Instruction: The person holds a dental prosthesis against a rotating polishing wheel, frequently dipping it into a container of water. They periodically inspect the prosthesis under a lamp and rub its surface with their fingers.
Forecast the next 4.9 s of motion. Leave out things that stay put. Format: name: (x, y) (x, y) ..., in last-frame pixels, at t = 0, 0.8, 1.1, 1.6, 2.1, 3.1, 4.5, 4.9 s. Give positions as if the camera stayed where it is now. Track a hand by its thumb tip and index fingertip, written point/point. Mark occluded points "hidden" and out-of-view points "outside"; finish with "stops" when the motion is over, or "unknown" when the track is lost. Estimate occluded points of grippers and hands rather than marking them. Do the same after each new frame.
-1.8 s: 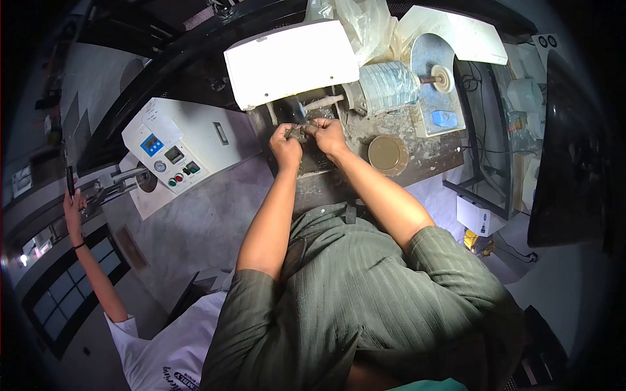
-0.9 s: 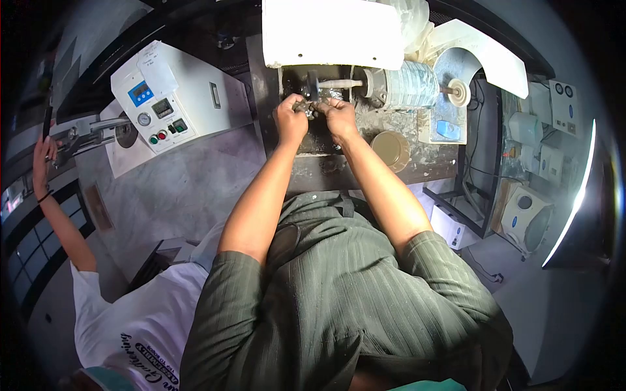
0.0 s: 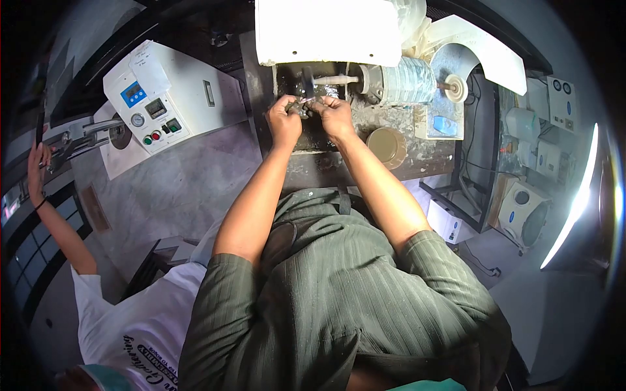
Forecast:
small pink dental prosthesis: (307, 102) (299, 107) (305, 112) (336, 121) (336, 123) (361, 155) (366, 147) (349, 127)
left hand: (292, 108)/(297, 102) (285, 115)/(290, 109) (285, 123)/(291, 113) (312, 131)/(316, 123) (322, 133)/(322, 126) (346, 166)/(341, 156) (354, 162)/(346, 154) (339, 143)/(335, 137)
right hand: (311, 103)/(309, 102) (314, 113)/(321, 102) (305, 142)/(310, 105) (319, 136)/(319, 138) (323, 137)/(322, 141) (325, 135)/(326, 129) (322, 139)/(320, 142) (325, 141)/(324, 135)

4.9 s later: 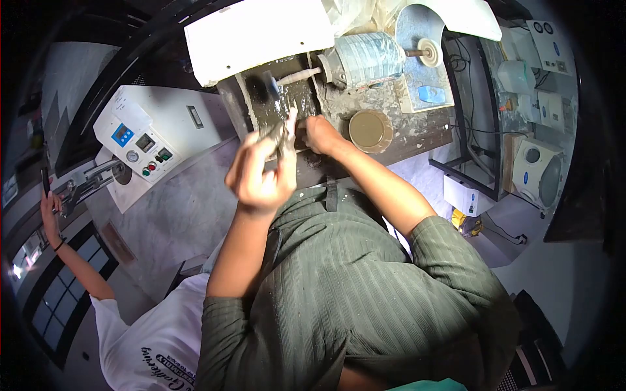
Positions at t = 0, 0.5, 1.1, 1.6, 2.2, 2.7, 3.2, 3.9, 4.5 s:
small pink dental prosthesis: (291, 120) (283, 119) (280, 121) (279, 109) stops
left hand: (285, 138)/(277, 134) (278, 131)/(275, 126) (270, 129)/(275, 121) (271, 114)/(270, 109) (271, 113)/(269, 105) (273, 109)/(271, 102) (267, 109)/(269, 104) (270, 110)/(270, 103) (265, 109)/(264, 102)
right hand: (305, 137)/(304, 132) (289, 123)/(288, 123) (293, 122)/(291, 113) (290, 111)/(289, 103) (286, 105)/(286, 98) (288, 103)/(287, 97) (285, 104)/(284, 98) stops

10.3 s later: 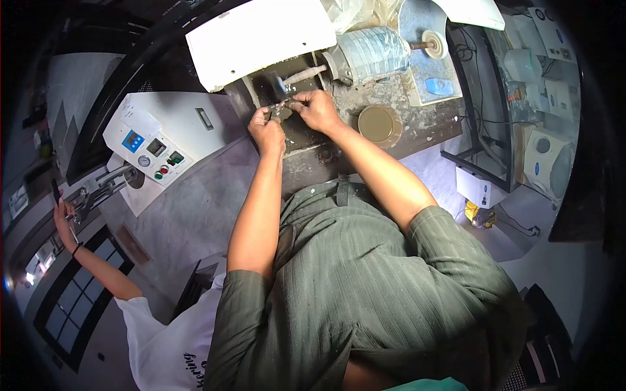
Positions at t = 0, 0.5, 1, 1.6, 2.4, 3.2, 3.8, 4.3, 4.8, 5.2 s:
right hand: (293, 104)/(292, 99) (295, 104)/(296, 99) (292, 104)/(292, 99) (293, 104)/(294, 100) (295, 99)/(296, 97) (293, 113)/(297, 97) (307, 130)/(304, 123) (301, 115)/(302, 104) (304, 118)/(299, 102) (299, 102)/(296, 97)

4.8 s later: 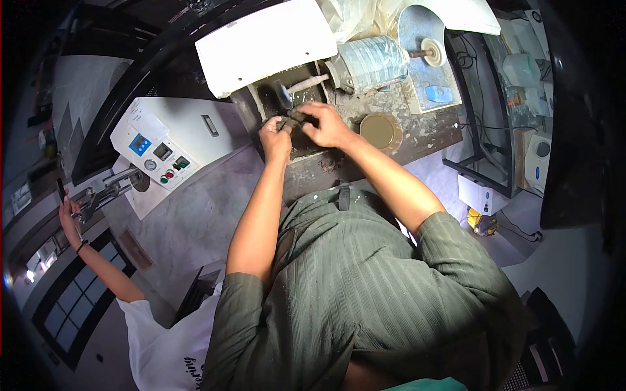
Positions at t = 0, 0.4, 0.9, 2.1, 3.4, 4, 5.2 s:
left hand: (289, 127)/(287, 118) (284, 117)/(283, 110) (284, 118)/(283, 111) (286, 115)/(283, 108) (279, 117)/(281, 110) stops
right hand: (307, 125)/(302, 110) (302, 109)/(300, 105) (300, 110)/(299, 108) (302, 108)/(299, 102) (299, 113)/(296, 109) stops

